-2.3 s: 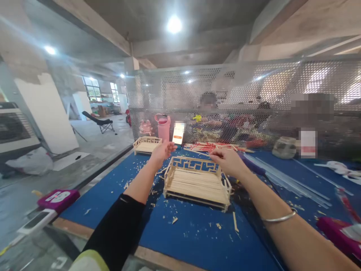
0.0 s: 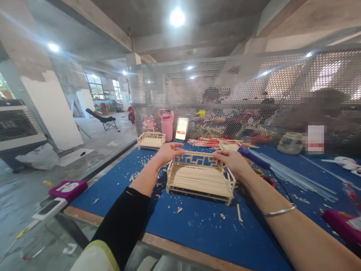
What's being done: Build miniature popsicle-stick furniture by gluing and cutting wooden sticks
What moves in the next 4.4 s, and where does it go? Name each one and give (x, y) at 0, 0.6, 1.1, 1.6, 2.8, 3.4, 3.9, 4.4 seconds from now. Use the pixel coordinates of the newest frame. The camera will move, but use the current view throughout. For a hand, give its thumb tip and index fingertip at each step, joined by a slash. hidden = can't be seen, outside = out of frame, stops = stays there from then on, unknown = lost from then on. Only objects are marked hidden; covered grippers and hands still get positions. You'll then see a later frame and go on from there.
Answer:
thin wooden stick: (199, 154) (199, 154) (198, 154) (200, 153) hidden hidden hidden (168, 141)
blue hot glue gun: (254, 158) (254, 158) (254, 158) (254, 158) (248, 151) (245, 153) (252, 148) (235, 143)
left hand: (186, 153)/(185, 146) (186, 153)/(185, 148) (181, 144)/(185, 146) (192, 146)/(193, 146) (196, 155)/(197, 156) (197, 155)/(197, 154) (194, 145)/(194, 147) (168, 146)/(170, 149)
right hand: (211, 154)/(211, 157) (211, 155)/(212, 156) (211, 155)/(212, 156) (211, 154)/(212, 156) (253, 151)/(255, 147) (242, 159)/(249, 154) (248, 151)/(251, 150) (237, 147)/(237, 151)

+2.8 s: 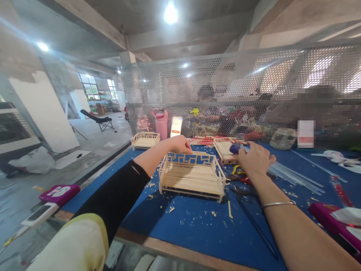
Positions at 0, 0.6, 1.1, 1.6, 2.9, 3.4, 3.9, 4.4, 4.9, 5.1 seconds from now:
thin wooden stick: hidden hidden hidden (161, 142) hidden (272, 199) (140, 153) (149, 150) (155, 147) (155, 147)
blue hot glue gun: (239, 149) (237, 150) (243, 145) (225, 141) hidden hidden (290, 135) (223, 134) (216, 141) (216, 141)
left hand: (189, 155)/(190, 155) (189, 155)/(190, 154) (187, 144)/(187, 146) (161, 146)/(163, 149) (177, 148)/(178, 157) (262, 208)/(255, 207) (155, 154)/(151, 158) (154, 140)/(155, 147) (161, 149)/(158, 154) (161, 148)/(159, 154)
right hand: (244, 148)/(246, 144) (234, 157)/(241, 151) (239, 148)/(243, 147) (226, 145)/(227, 149) unknown

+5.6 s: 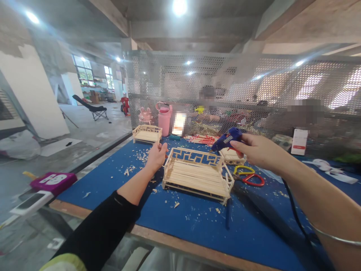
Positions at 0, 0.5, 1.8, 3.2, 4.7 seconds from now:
thin wooden stick: (160, 139) (159, 138) (163, 141) (165, 140) (200, 146)
blue hot glue gun: (228, 139) (224, 132) (196, 134) (238, 130) (250, 151)
left hand: (166, 143)/(164, 148) (161, 142)/(163, 151) (161, 146)/(164, 152) (160, 146)/(166, 148) (171, 132)/(171, 133)
right hand: (229, 142)/(236, 151) (225, 135)/(232, 146) (198, 137)/(198, 141) (239, 137)/(237, 140) (216, 150)/(214, 154)

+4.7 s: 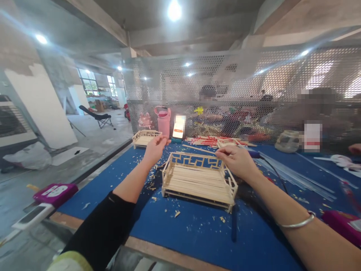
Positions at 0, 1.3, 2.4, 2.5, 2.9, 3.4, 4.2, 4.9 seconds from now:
left hand: (169, 136)/(169, 137) (181, 151)/(181, 153) (180, 151)/(180, 153) (180, 150)/(180, 152) (174, 141)/(178, 148) (178, 145)/(179, 152) (158, 152)/(156, 144) (153, 157)/(158, 153)
right hand: (217, 153)/(216, 157) (216, 155)/(213, 158) (217, 156)/(214, 159) (218, 155)/(215, 157) (228, 153)/(222, 153) (218, 156)/(213, 157) (264, 141)/(264, 144) (226, 172)/(229, 179)

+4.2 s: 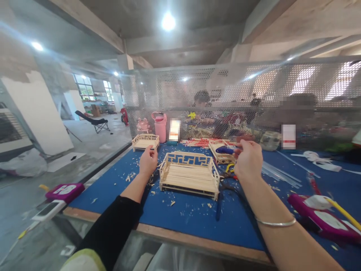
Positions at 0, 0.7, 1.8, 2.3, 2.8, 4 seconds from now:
left hand: (156, 153)/(154, 146) (152, 158)/(156, 154) (156, 159)/(158, 155) (160, 148)/(162, 148) (186, 154)/(195, 143) (189, 152)/(192, 135)
right hand: (241, 141)/(241, 143) (215, 169)/(217, 174) (218, 175)/(216, 176) (217, 165)/(213, 163) stops

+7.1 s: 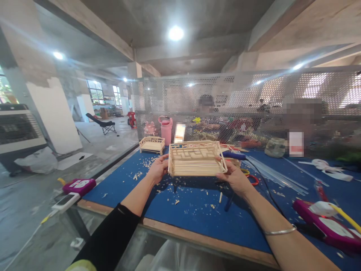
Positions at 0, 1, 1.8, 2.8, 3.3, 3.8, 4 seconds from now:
large popsicle-stick bench with lattice back: (196, 160) (190, 168) stops
thin wooden stick: (195, 147) (190, 150) stops
left hand: (175, 161)/(172, 156) (168, 163)/(167, 162) (166, 164)/(168, 164) (190, 166)/(185, 163) (191, 166)/(188, 165) (190, 166)/(187, 167) (189, 166)/(187, 168)
right hand: (214, 175)/(213, 159) (210, 179)/(209, 171) (215, 172)/(213, 171) (208, 179)/(210, 175) stops

